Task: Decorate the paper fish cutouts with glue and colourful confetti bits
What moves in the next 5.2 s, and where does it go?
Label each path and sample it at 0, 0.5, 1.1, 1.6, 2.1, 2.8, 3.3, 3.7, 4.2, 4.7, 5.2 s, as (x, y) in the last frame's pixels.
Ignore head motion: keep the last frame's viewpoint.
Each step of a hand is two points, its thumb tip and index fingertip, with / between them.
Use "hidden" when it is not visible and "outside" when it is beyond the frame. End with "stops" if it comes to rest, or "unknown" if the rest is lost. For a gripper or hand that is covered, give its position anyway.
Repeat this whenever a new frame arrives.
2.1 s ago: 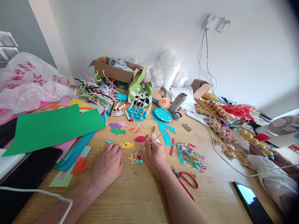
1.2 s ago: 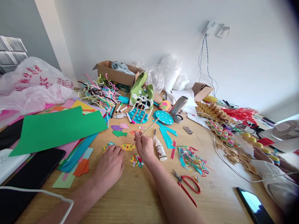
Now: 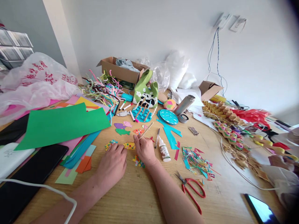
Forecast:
thin wooden stick: (144, 133) (144, 132) (144, 131) (154, 130) (164, 143) (159, 144) (161, 144) (156, 144) (159, 134) (147, 129) (144, 131)
left hand: (123, 157)/(127, 154) (124, 157)/(128, 153) (125, 157)/(132, 152) (125, 157)/(132, 151) (123, 156)/(132, 149) (124, 157)/(132, 151) (124, 157)/(132, 151) (124, 157)/(132, 152) (123, 158)/(132, 150) (128, 158)/(134, 150) (128, 158)/(135, 151)
right hand: (135, 135)/(135, 145) (134, 135)/(135, 144) (135, 134)/(135, 144) (144, 129)/(141, 141) (155, 142)/(152, 152) (149, 143)/(150, 154) (150, 143)/(149, 154) (149, 143)/(150, 154) (147, 135)/(146, 147) (137, 131)/(136, 140) (135, 132)/(135, 141)

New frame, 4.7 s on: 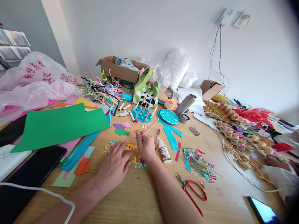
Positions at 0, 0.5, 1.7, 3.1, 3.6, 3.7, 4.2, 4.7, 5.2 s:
thin wooden stick: (147, 130) (144, 132) (140, 131) (147, 157) (145, 166) (146, 165) (145, 164) (145, 164) (153, 163)
left hand: (127, 160)/(134, 152) (127, 160)/(134, 152) (128, 159)/(132, 152) (128, 154)/(131, 147) (125, 158)/(128, 153) (125, 158)/(128, 153) (126, 161)/(129, 155) (126, 163)/(130, 154) (125, 159)/(130, 152)
right hand: (137, 132)/(135, 141) (135, 133)/(135, 142) (132, 133)/(133, 142) (145, 142)/(138, 138) (142, 151)/(137, 150) (142, 152)/(136, 150) (141, 154)/(133, 148) (140, 155)/(133, 151) (150, 147)/(143, 145)

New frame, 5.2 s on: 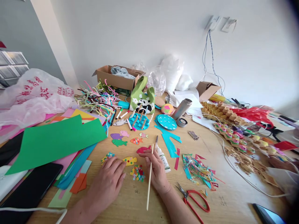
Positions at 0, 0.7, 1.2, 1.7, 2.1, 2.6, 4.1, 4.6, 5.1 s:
thin wooden stick: (150, 175) (142, 177) (138, 168) (137, 159) (137, 157) (155, 140) hidden hidden (147, 166)
yellow paper fish: (129, 161) (127, 156) (128, 154) (127, 154) (126, 155) (145, 138) (147, 140) stops
left hand: (123, 172)/(127, 164) (123, 171)/(125, 161) (123, 170)/(124, 160) (124, 170)/(124, 161) (125, 171)/(125, 159) (124, 170)/(125, 155) (123, 183)/(133, 183) (123, 183)/(133, 184) (122, 186)/(133, 186)
right hand: (147, 157)/(140, 156) (139, 161)/(131, 156) (138, 158)/(133, 152) (138, 154)/(133, 151) (138, 154)/(133, 149) (155, 139)/(152, 135) unknown

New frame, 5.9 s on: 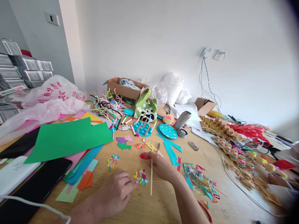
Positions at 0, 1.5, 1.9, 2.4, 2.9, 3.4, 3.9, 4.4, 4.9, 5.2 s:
thin wooden stick: (152, 168) (129, 148) (123, 143) (120, 144) (131, 150) (136, 158) (143, 163) (161, 149) (169, 160) (168, 171)
purple paper fish: (121, 140) (121, 140) (121, 140) (120, 139) (126, 149) (129, 161) (132, 160) stops
right hand: (150, 162)/(144, 159) (127, 144)/(124, 143) (123, 141)/(121, 137) (118, 139)/(120, 134) (125, 152)/(126, 144) (133, 160)/(129, 157) (145, 158)/(143, 159) (153, 144)/(148, 146) (161, 152)/(162, 152) (166, 163)/(163, 159)

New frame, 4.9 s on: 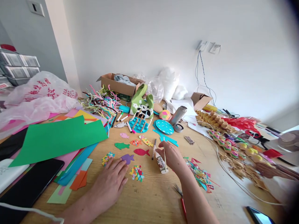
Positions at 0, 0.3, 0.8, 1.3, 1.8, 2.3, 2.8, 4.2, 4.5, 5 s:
thin wooden stick: (165, 156) (164, 166) (159, 188) (159, 188) (159, 188) (159, 188) (159, 188) hidden hidden hidden
white glue bottle: (161, 163) (161, 163) (161, 163) (163, 162) (170, 127) (164, 124) (157, 130) (144, 145) (141, 147) (141, 147)
left hand: (125, 177)/(129, 168) (125, 176)/(130, 168) (125, 175)/(129, 174) (125, 175)/(128, 176) (125, 175)/(128, 164) (129, 176)/(130, 162) (128, 173)/(128, 163) stops
right hand: (157, 147)/(158, 148) (162, 158)/(159, 155) (160, 171)/(153, 165) (164, 162)/(166, 156) (176, 128)/(175, 127) (160, 125)/(163, 124) (158, 125)/(156, 129) (139, 140)/(143, 145) (133, 144)/(139, 147) (134, 144)/(139, 147)

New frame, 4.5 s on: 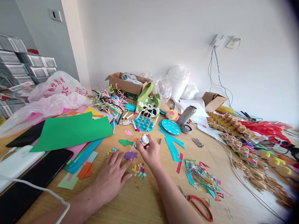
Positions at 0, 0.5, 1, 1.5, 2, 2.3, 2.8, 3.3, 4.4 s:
white glue bottle: (143, 142) (143, 142) (141, 143) (142, 141) (139, 144) stops
right hand: (137, 141)/(142, 145) (137, 141)/(143, 145) (135, 142)/(142, 146) (137, 140)/(144, 145) (134, 143)/(140, 147) (133, 144)/(138, 147) (131, 145)/(137, 148) (131, 144)/(137, 148) (133, 142)/(139, 146)

